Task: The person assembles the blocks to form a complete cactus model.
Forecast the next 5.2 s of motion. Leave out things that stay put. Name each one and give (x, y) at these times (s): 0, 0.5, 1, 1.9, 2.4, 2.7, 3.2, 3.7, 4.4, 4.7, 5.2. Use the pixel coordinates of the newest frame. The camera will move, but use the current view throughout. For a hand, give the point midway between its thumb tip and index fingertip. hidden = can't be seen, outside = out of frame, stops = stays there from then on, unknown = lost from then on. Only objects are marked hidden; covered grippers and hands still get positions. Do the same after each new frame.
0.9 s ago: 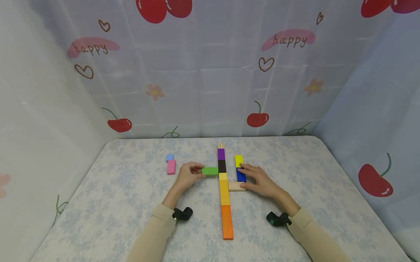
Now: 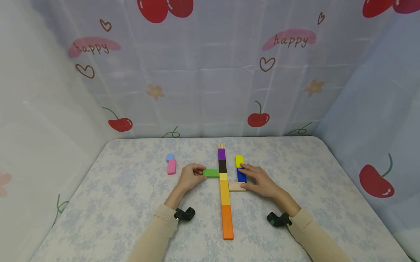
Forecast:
pink rectangular block: (172, 167) (172, 167) (172, 167) (172, 167) (172, 167) (172, 167) (173, 167) (173, 166) (174, 167) (174, 166) (185, 159)
left hand: (208, 173) (208, 174) (208, 173) (181, 160) (170, 164) (171, 165) (173, 167) (173, 167) (173, 166) (174, 166) (184, 159)

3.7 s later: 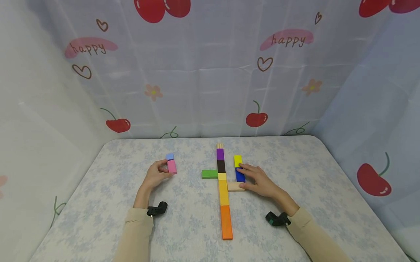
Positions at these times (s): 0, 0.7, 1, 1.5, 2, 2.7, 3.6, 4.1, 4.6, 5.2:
pink rectangular block: (172, 167) (173, 167) (173, 167) (183, 159) (198, 158) (202, 162) stops
left hand: (171, 167) (171, 167) (172, 166) (182, 159) (197, 157) (201, 162) (202, 163) (203, 164) (202, 164) (185, 151)

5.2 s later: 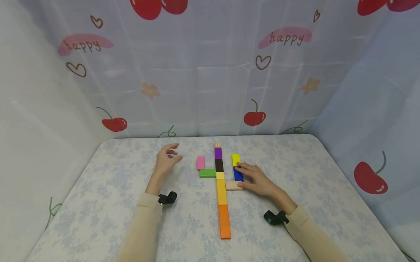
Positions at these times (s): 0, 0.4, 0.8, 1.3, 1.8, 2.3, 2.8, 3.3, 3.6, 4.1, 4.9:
small light blue square block: (168, 156) (168, 156) (168, 156) (168, 155) (168, 156) (169, 155) (185, 148) (196, 148) (200, 150) stops
left hand: (183, 151) (170, 152) (168, 155) (167, 155) (167, 156) (169, 154) (185, 147) (197, 147) (199, 149) (201, 151) (201, 152)

